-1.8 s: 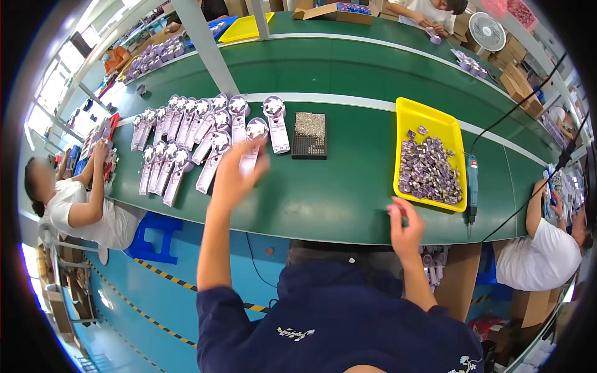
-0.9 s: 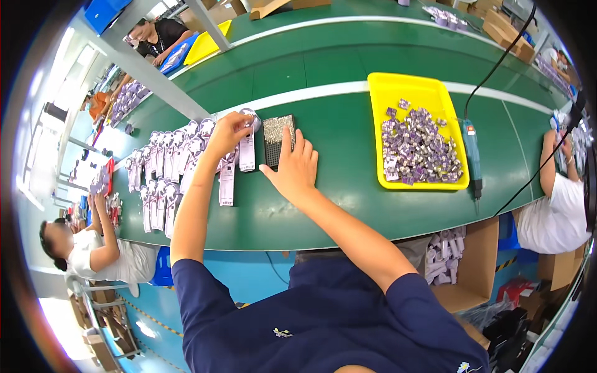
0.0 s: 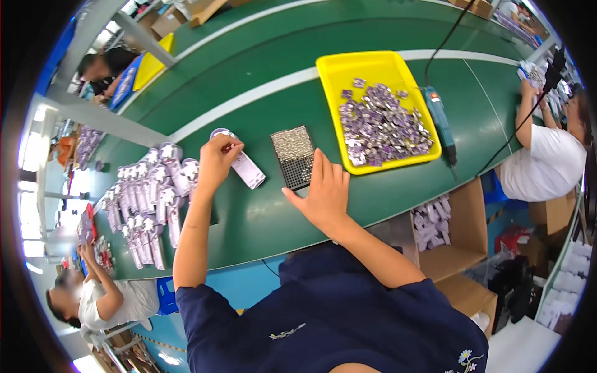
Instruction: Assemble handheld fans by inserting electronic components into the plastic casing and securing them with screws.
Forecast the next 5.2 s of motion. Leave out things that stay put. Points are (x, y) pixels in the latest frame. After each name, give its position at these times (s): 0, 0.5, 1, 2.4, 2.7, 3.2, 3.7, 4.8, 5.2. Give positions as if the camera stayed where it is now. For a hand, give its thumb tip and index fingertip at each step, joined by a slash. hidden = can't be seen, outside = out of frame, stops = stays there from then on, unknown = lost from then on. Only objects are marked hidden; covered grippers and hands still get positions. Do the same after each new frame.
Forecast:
lilac handheld fan casing: (239, 160) (261, 175) (260, 177) (285, 187) (286, 190) (282, 188) (281, 187) (278, 194) (286, 187)
black tray of screws: (296, 158) (310, 165) (305, 145) stops
teal electric screwdriver: (439, 123) (439, 123) (439, 123) (439, 123) (439, 123) (439, 123) (439, 123) (439, 123) (475, 119)
small purple circuit board: hidden hidden hidden (306, 185) (299, 193) (290, 195) (289, 193) (279, 198) (289, 188)
left hand: (238, 146)/(236, 144) (264, 171)/(263, 164) (258, 175)/(257, 170) (276, 189)/(277, 185) (279, 193)/(278, 186) (277, 189)/(275, 184) (276, 187)/(273, 182) (275, 204)/(273, 195) (285, 196)/(282, 187)
right hand: (288, 191)/(320, 150) (307, 207)/(335, 166) (431, 139)/(436, 127) (304, 196)/(300, 178) (302, 205)/(293, 184) (300, 203)/(287, 185) (297, 202)/(286, 186) (429, 133)/(440, 121) (471, 129)/(467, 126)

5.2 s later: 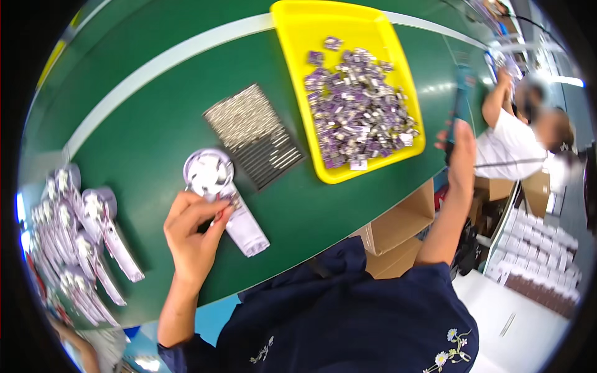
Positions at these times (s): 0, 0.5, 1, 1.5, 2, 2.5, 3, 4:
teal electric screwdriver: (461, 110) (415, 189) (396, 179) (393, 155) (390, 157) (375, 209) (289, 267) (307, 268)
small purple circuit board: (232, 201) (228, 196) (237, 205) (238, 204) (238, 203) (242, 200) (249, 197) (248, 194)
right hand: (458, 121)/(448, 113) (431, 256)/(364, 172) (434, 254)/(351, 142) (438, 227)/(349, 116) (424, 228)/(331, 124) (417, 304)/(333, 189) (317, 347)/(227, 252) (334, 329)/(251, 251)

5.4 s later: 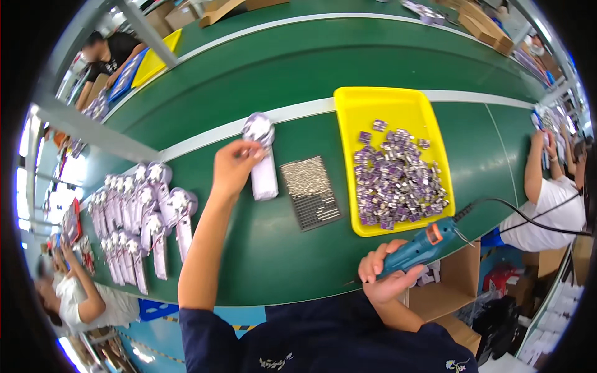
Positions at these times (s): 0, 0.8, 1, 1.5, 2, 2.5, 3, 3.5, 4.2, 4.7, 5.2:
lilac handheld fan casing: (262, 157) (267, 143) (267, 143) (267, 143) (282, 128) (306, 123) (308, 136) stops
lilac handheld fan casing: (183, 220) (180, 225) (199, 227) (260, 238) (259, 236) (259, 236) (259, 236) (264, 239) (268, 237) (267, 231) (270, 263)
teal electric screwdriver: (417, 250) (391, 217) (367, 213) (423, 179) (325, 207) (332, 232) (405, 155) (381, 142) (384, 168) (317, 223) (277, 239)
small purple circuit board: hidden (268, 140) (268, 140) (268, 140) (283, 127) (308, 122) (307, 131) stops
small purple circuit board: hidden hidden hidden hidden hidden hidden hidden hidden (356, 214) (303, 255) (291, 256)
left hand: (260, 157)/(259, 151) (187, 223)/(178, 210) (206, 222)/(199, 208) (262, 227)/(252, 203) (294, 138)/(271, 107) (315, 131)/(292, 106) (260, 186)/(253, 156) (263, 250)/(256, 231) (277, 221)/(270, 215) (280, 212)/(263, 187) (282, 229)/(275, 208)
right hand: (426, 268)/(387, 249) (370, 234)/(371, 225) (349, 241)/(351, 230) (403, 203)/(409, 192) (318, 233)/(335, 208) (324, 254)/(340, 234) (393, 190)/(400, 169) (391, 164)/(398, 149) (359, 215)/(367, 197) (303, 259)/(313, 236) (289, 263)/(286, 237)

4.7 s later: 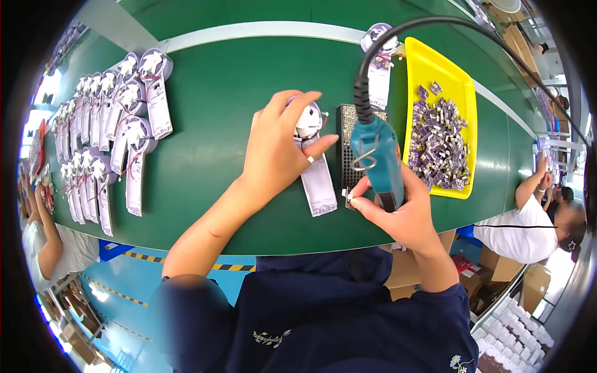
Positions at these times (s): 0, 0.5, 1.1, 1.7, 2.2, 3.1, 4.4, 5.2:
lilac handheld fan casing: (312, 159) (304, 200) (308, 202) (296, 207) (304, 201) (297, 185) (325, 189) (327, 188)
teal electric screwdriver: (379, 163) (317, 171) (330, 152) (313, 174) (304, 173) (470, 198) (416, 256) (404, 267)
small purple circuit board: (351, 198) (331, 195) (310, 192) hidden hidden (296, 192) (330, 193) (332, 193)
left hand: (326, 138)/(319, 101) (327, 159)/(324, 132) (329, 151)/(325, 132) (310, 176)/(316, 144) (293, 199)/(301, 171) (291, 202)/(286, 185) (322, 203)/(318, 186) (323, 203)/(319, 186)
right hand: (352, 203)/(367, 177) (323, 203)/(332, 171) (317, 191)/(323, 167) (322, 203)/(325, 177) (316, 209)/(322, 182) (479, 253)/(464, 169) (419, 315)/(411, 237) (400, 326)/(390, 242)

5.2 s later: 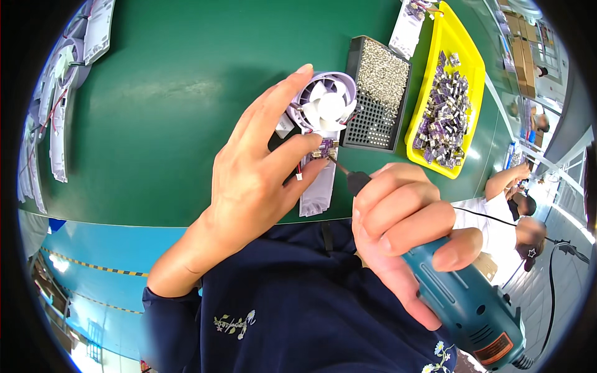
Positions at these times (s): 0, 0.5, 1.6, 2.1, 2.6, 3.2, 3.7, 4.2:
lilac handheld fan casing: (322, 143) (320, 143) (317, 143) (317, 142) (319, 142) (314, 144) (315, 145) (313, 155)
teal electric screwdriver: (448, 280) (460, 263) (484, 204) (485, 201) (465, 258) (434, 281) (476, 240) (362, 133)
left hand: (309, 160)/(311, 138) (308, 160)/(316, 139) (306, 166)/(309, 151) (311, 172)/(317, 151) (309, 164)/(324, 141) (307, 163)/(319, 142) (304, 153)/(288, 122) (297, 152)/(285, 153)
right hand: (423, 338)/(457, 257) (440, 334)/(477, 249) (501, 266)/(509, 179) (502, 258)/(507, 177) (448, 321)/(480, 237) (412, 324)/(424, 253) (452, 291)/(466, 196) (327, 172)/(332, 153)

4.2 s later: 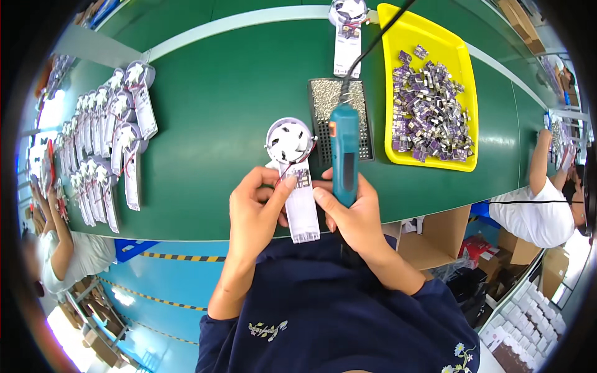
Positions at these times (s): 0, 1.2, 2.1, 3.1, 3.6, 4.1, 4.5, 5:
lilac handheld fan casing: (296, 179) (291, 43) (311, 37) stops
lilac handheld fan casing: (143, 98) (143, 98) (143, 99) (274, 155) (286, 180) (288, 179) (297, 192) (296, 187)
teal electric screwdriver: (344, 154) (447, 126) (452, 55) (378, 182) (381, 192) (383, 167) (295, 164) (315, 149)
small purple circuit board: (299, 178) (297, 41) (311, 29) (311, 29) (311, 29) (311, 29) (311, 29) hidden
small purple circuit board: hidden hidden hidden hidden hidden (365, 186) (337, 183) (300, 179)
left hand: (293, 181)/(287, 183) (285, 37)/(279, 49) (141, 102)/(128, 87) (275, 178)/(277, 161) (275, 190)/(274, 167) (290, 184)/(291, 174) (277, 175)/(272, 168) (282, 169)/(275, 164)
right hand: (319, 191)/(326, 177) (419, 150)/(424, 141) (445, 80)/(452, 75) (389, 205)/(390, 183) (394, 211)/(393, 187) (357, 201)/(372, 175) (298, 198)/(308, 164) (302, 189)/(320, 159)

